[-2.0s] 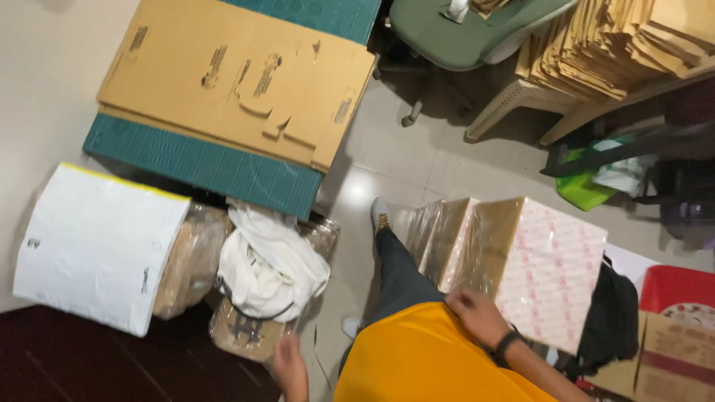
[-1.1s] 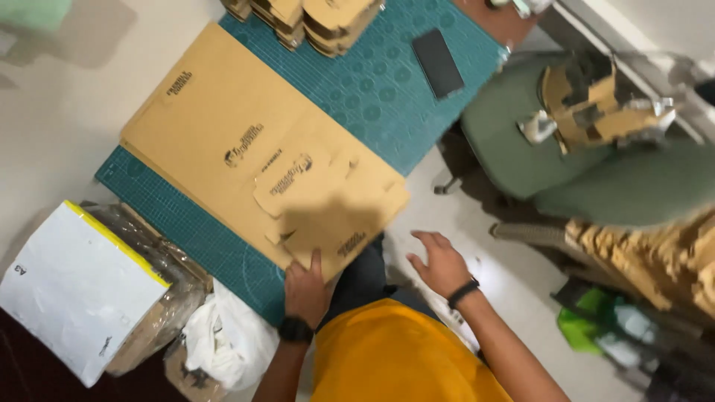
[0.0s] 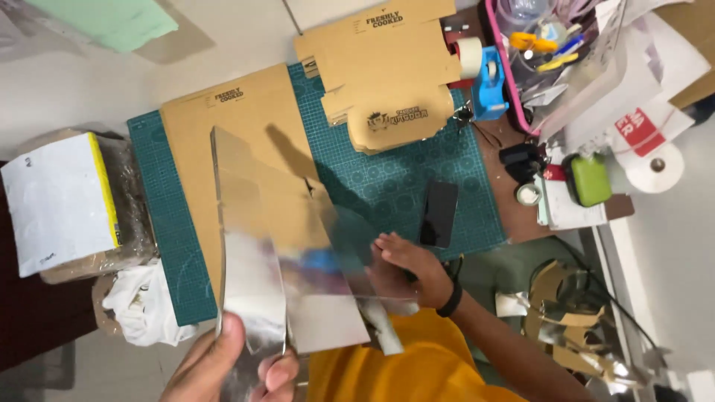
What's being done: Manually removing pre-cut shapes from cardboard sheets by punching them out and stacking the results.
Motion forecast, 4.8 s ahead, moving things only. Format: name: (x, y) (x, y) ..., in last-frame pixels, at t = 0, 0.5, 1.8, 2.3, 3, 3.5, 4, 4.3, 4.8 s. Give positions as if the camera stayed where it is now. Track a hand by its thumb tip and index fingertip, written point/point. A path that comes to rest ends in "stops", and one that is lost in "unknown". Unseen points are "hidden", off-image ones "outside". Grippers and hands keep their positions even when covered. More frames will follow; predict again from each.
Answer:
bundle of die-cut cardboard box blanks: (299, 262) (384, 43) (397, 70) stops
bunch of large printed pre-cut cardboard sheets: (251, 168) (251, 168) (266, 179) (261, 183) (235, 192) (229, 189) (250, 156) (263, 165) (222, 181)
left hand: (235, 314)/(288, 325) (363, 145)/(407, 96) (241, 302)/(234, 302) (234, 305)/(225, 303) (182, 283)/(194, 282) (157, 251)/(148, 227) (170, 157)/(179, 164) (191, 150)/(192, 162) (123, 223)/(160, 207)
right hand: (394, 284)/(387, 253) (414, 141)/(425, 122) (343, 263)/(361, 251) (344, 260)/(368, 249) (346, 237)/(348, 237) (293, 194)/(308, 186) (264, 104)/(283, 106) (280, 106)/(296, 109) (324, 156)/(310, 158)

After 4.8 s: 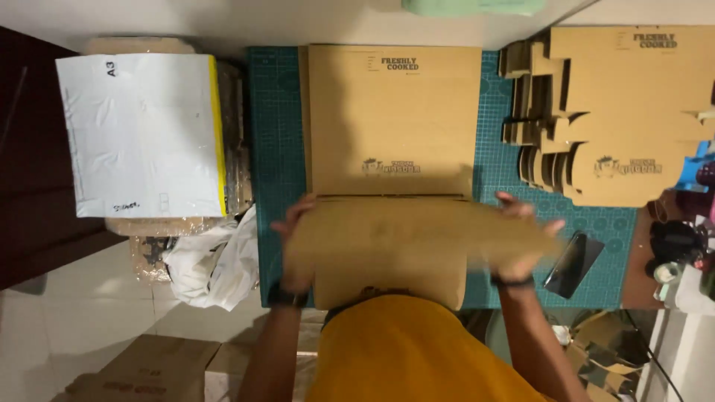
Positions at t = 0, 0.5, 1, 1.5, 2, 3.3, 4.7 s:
bunch of large printed pre-cut cardboard sheets: (393, 194) (395, 201) (392, 209) (393, 209) (392, 206) (395, 203) (394, 209)
left hand: (280, 222)/(312, 205) (332, 280)/(325, 258) (346, 264)/(336, 261) (345, 260)/(328, 253) (344, 249)/(332, 243) (350, 316)/(344, 316) (346, 321)/(337, 319)
right hand: (551, 218)/(515, 206) (468, 277)/(479, 252) (448, 275)/(446, 269) (346, 248)/(351, 268) (339, 234)/(347, 253) (383, 313)/(398, 315) (362, 309)/(368, 311)

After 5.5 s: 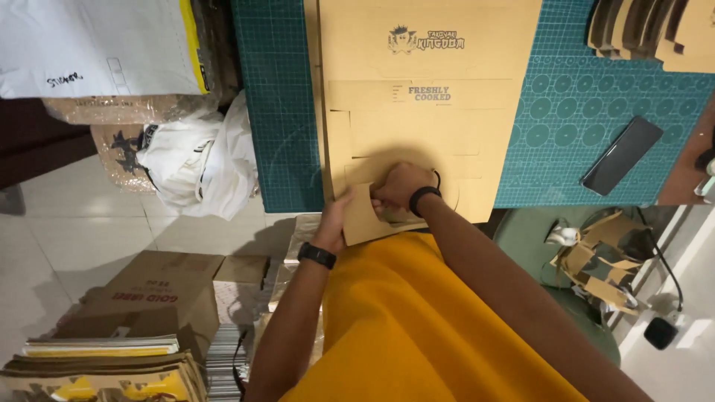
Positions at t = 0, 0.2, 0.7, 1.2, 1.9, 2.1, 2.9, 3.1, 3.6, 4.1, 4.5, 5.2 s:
left hand: (367, 185)/(365, 180) (363, 180)/(366, 180) (375, 192)/(375, 191) (356, 174)/(344, 182) (350, 160)/(339, 176) (349, 160)/(331, 181) (346, 171)/(336, 184) (346, 170)/(338, 178) (372, 163)/(359, 173) (352, 168)/(340, 161) (351, 169)/(324, 155) (435, 208)/(462, 142)
right hand: (373, 194)/(389, 201) (370, 198)/(387, 202) (386, 184)/(389, 187) (367, 157)/(375, 167) (354, 179)/(368, 183) (352, 178)/(368, 179) (357, 174)/(377, 171) (356, 170)/(376, 175) (357, 184)/(375, 175) (421, 160)/(427, 163) (473, 197)/(473, 208) (483, 196)/(464, 192)

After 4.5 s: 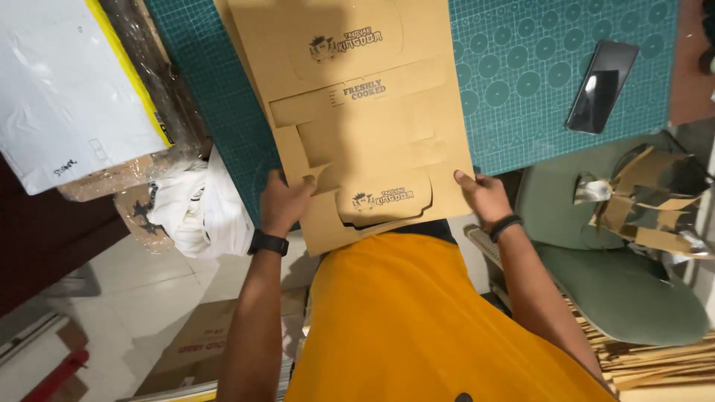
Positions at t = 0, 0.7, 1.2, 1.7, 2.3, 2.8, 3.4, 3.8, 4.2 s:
bunch of large printed pre-cut cardboard sheets: (360, 78) (363, 78) (361, 80) (370, 91) (356, 78) (354, 80) (352, 74) stops
left hand: (313, 176)/(290, 171) (414, 193)/(417, 122) (407, 195)/(413, 122) (436, 214)/(429, 145) (405, 134)/(381, 92) (420, 123)/(367, 71) (439, 155)/(402, 87) (438, 150)/(402, 88) (431, 146)/(403, 88)
right hand: (454, 173)/(460, 185) (446, 167)/(432, 169) (469, 171)/(424, 167) (478, 188)/(451, 184) (437, 134)/(444, 141) (435, 137)/(446, 141) (444, 125)/(443, 140) (433, 134)/(445, 149) (429, 143)/(438, 156)

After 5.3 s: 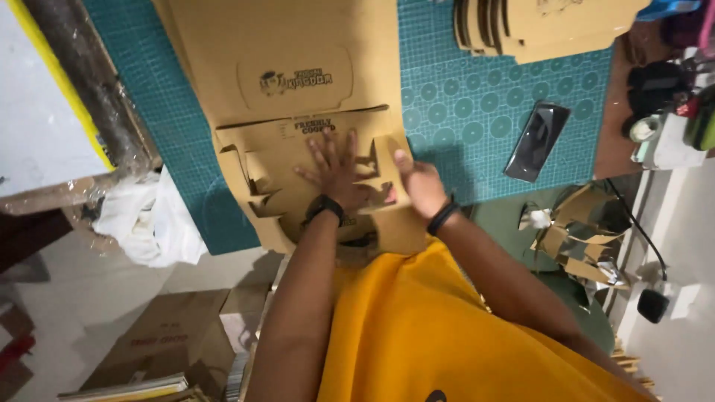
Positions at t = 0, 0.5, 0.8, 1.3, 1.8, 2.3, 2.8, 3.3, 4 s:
bunch of large printed pre-cut cardboard sheets: (304, 114) (308, 109) (304, 115) (306, 114) (298, 125) (303, 166) (322, 179) (320, 167) (319, 166)
bundle of die-cut cardboard box blanks: hidden hidden hidden hidden hidden (320, 169) (317, 197) (331, 201) (607, 319)
left hand: (373, 196)/(351, 134) (347, 159)/(322, 123) (362, 134)/(294, 108) (352, 188)/(325, 147) (336, 263)/(331, 258) (336, 257)/(325, 259) (336, 248)/(324, 241) (309, 179)/(281, 167) (324, 252)/(322, 246)
right hand: (395, 155)/(388, 177) (386, 163)/(384, 169) (385, 163)/(382, 163) (394, 159)/(389, 166) (416, 184)/(400, 180) (355, 218)/(374, 221) (347, 234)/(357, 227) (367, 249)/(372, 238) (654, 356)/(682, 313)

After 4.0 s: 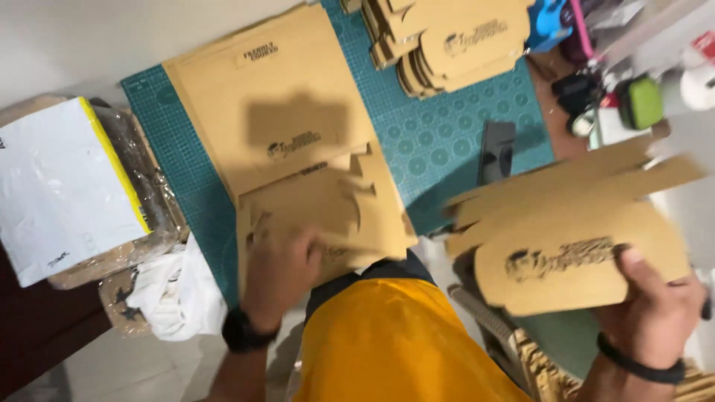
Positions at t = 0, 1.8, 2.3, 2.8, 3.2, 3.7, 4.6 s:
bunch of large printed pre-cut cardboard sheets: (304, 170) hidden (352, 122) (291, 171) (300, 166) stops
bundle of die-cut cardboard box blanks: (564, 229) outside stops
right hand: (620, 254)/(635, 215) (400, 252)/(390, 194) (384, 197)/(378, 192) (383, 204)/(376, 202) (382, 202)/(382, 200) (382, 197)/(388, 195) (365, 212)/(376, 202)

